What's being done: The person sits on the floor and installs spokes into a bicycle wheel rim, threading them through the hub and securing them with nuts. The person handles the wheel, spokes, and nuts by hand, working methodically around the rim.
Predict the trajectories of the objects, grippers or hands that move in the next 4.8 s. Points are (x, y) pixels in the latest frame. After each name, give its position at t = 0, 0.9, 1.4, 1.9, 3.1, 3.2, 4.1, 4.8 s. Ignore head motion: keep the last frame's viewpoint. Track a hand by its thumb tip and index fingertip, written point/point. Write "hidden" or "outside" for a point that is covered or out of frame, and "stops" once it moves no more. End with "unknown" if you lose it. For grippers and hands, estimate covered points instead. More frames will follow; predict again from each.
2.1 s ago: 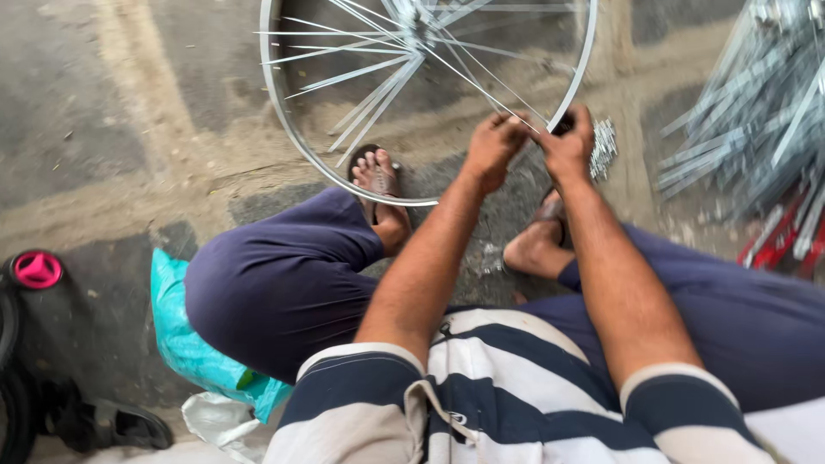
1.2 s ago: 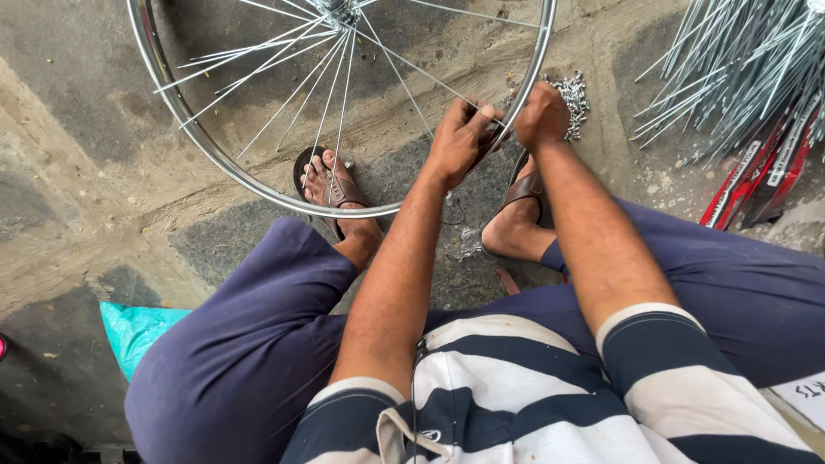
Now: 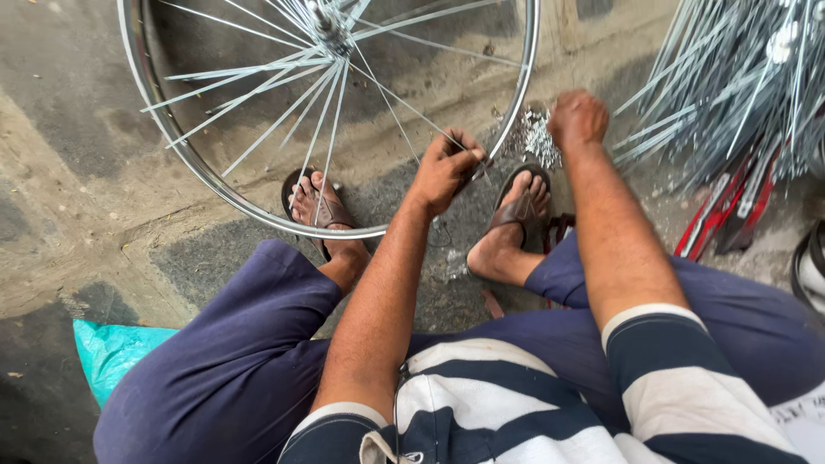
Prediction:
silver bicycle wheel with hub and spokes: (330, 35) (313, 43) (306, 46) (305, 51) (304, 73) (305, 75) (306, 62) (314, 58)
left hand: (478, 153)/(473, 146) (484, 166)/(486, 151) (479, 162)/(482, 149) (473, 162)/(483, 150) (465, 131)/(462, 153) (466, 131)/(462, 153) (482, 139)/(484, 138) (486, 132)/(483, 137)
right hand: (570, 104)/(566, 113) (495, 157)/(494, 155) (488, 162)/(488, 156) (488, 163)/(488, 160) (491, 161)/(496, 150) (491, 159)/(498, 149) (488, 149)/(491, 142) (494, 145)/(498, 140)

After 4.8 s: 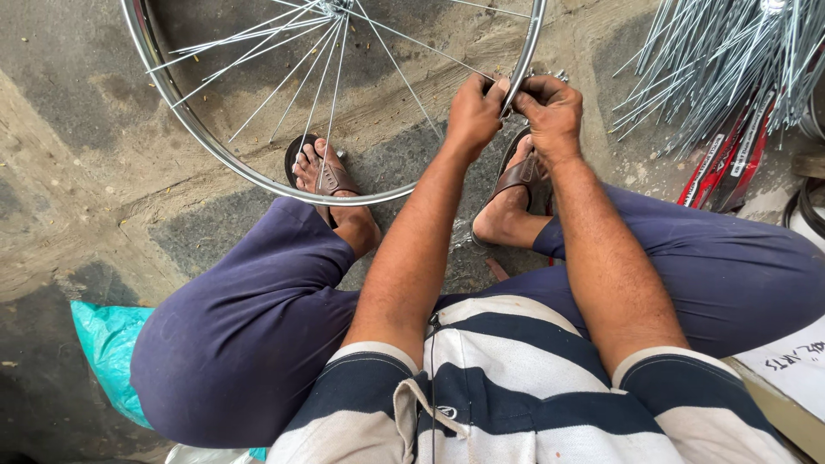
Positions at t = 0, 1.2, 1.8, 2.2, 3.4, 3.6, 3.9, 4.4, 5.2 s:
silver bicycle wheel with hub and spokes: (336, 13) (341, 2) (342, 4) (345, 4) outside outside outside outside (337, 1)
right hand: (512, 91)/(516, 86) (521, 109)/(528, 96) (517, 97)/(520, 96) (521, 92)/(523, 94) (572, 82)/(580, 90) (571, 83)/(578, 89) (580, 67)/(582, 70) (609, 32)/(612, 25) (533, 74)/(539, 57)

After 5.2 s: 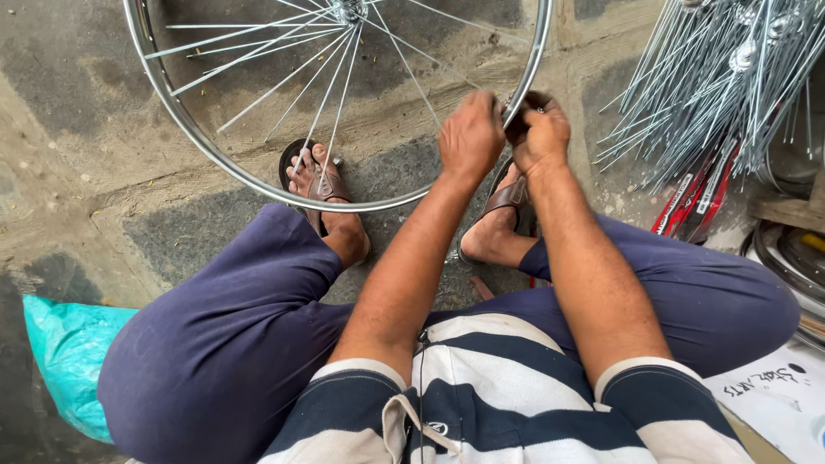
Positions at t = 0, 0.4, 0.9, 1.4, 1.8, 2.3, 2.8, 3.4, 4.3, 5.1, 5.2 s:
silver bicycle wheel with hub and spokes: (343, 15) (350, 46) (348, 68) (345, 67) (344, 67) (343, 67) (344, 59) (342, 32) stops
left hand: (490, 112)/(486, 105) (473, 132)/(468, 130) (484, 115)/(475, 123) (482, 113)/(470, 125) (483, 113)/(472, 125) (483, 112)/(473, 126) (491, 124)/(486, 124) (492, 119)/(482, 125) (493, 117)/(484, 120) (486, 112)/(478, 102) (485, 112)/(479, 102)
right hand: (521, 108)/(527, 94) (534, 88)/(540, 74) (527, 105)/(532, 96) (495, 145)/(514, 131) (495, 143)/(518, 134) (495, 142)/(517, 138) (495, 134)/(500, 130) (495, 133)/(499, 128) (493, 135)/(498, 130) (494, 130)/(500, 125) (495, 129)/(500, 124)

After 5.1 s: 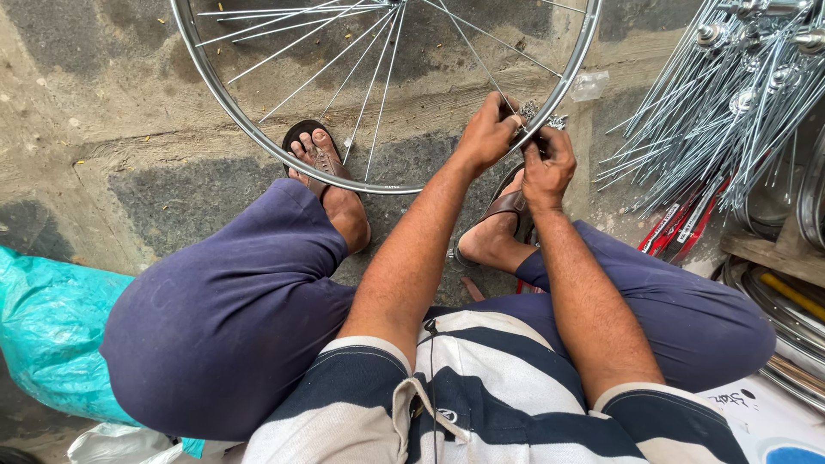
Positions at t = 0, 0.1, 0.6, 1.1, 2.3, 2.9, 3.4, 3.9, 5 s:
silver bicycle wheel with hub and spokes: (389, 10) (389, 10) (387, 15) (385, 19) outside outside outside outside (399, 3)
left hand: (519, 118)/(512, 107) (518, 118)/(512, 107) (520, 120)/(513, 107) (512, 122)/(514, 111) (510, 140)/(497, 143) (506, 129)/(492, 131) (508, 119)/(490, 123) (505, 113)/(497, 120) (372, 96)/(362, 64)
right hand: (525, 137)/(531, 133) (527, 137)/(532, 132) (525, 136)/(533, 130) (530, 138)/(534, 131) (632, 30)/(615, 39) outside (589, 12)/(599, 3) (538, 129)/(529, 130) (507, 135)/(513, 137)

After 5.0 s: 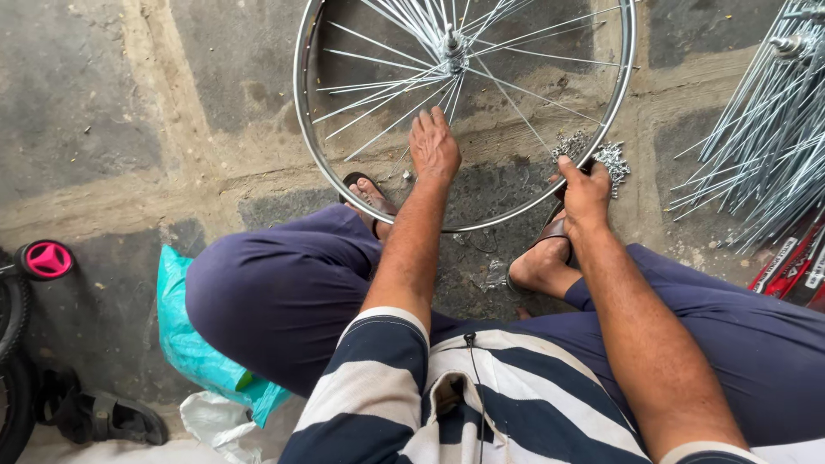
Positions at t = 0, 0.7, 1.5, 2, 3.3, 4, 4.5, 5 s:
silver bicycle wheel with hub and spokes: (459, 58) (460, 57) (443, 71) (445, 73) (438, 69) (437, 67) (461, 88) (458, 82)
left hand: (443, 136)/(434, 110) (514, 99)/(502, 54) (412, 111)/(418, 100) (476, 139)/(461, 140) (378, 81)/(371, 78) (507, 147)/(508, 152) (531, 201)/(525, 205) (548, 191)/(543, 198)
right hand: (563, 159)/(570, 161) (559, 167)/(573, 168) (553, 156)/(562, 148) (548, 159)/(557, 152) (543, 164)/(559, 152) (529, 172)/(555, 156) (584, 158)/(593, 145) (607, 183)/(614, 176)

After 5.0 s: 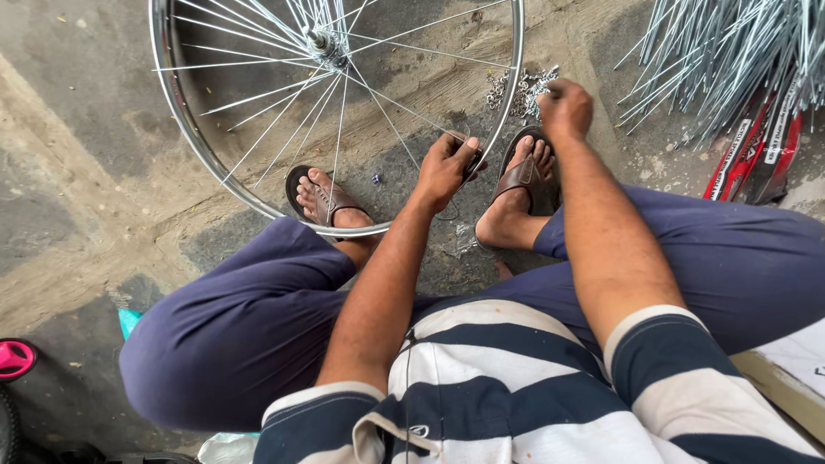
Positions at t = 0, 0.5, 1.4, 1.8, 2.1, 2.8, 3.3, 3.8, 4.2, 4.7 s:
silver bicycle wheel with hub and spokes: (333, 49) (335, 44) (334, 42) (332, 43) (331, 38) (319, 32) (333, 77) (336, 89) (330, 86) (328, 81)
left hand: (474, 140)/(473, 147) (478, 137)/(477, 144) (477, 136)/(479, 139) (477, 135)/(479, 138) (473, 133)/(473, 138) (478, 125)/(473, 131) (469, 109)/(472, 118) (467, 109)/(469, 125) (466, 113)/(468, 130) (464, 115)/(467, 134)
right hand: (544, 100)/(549, 89) (524, 90)/(522, 87) (541, 68)/(538, 72) (519, 67)/(523, 76) (515, 86)/(520, 84) (557, 45)/(555, 43) (522, 133)/(518, 120) (505, 144)/(503, 137) (497, 139)/(511, 122) (496, 136)/(506, 123)

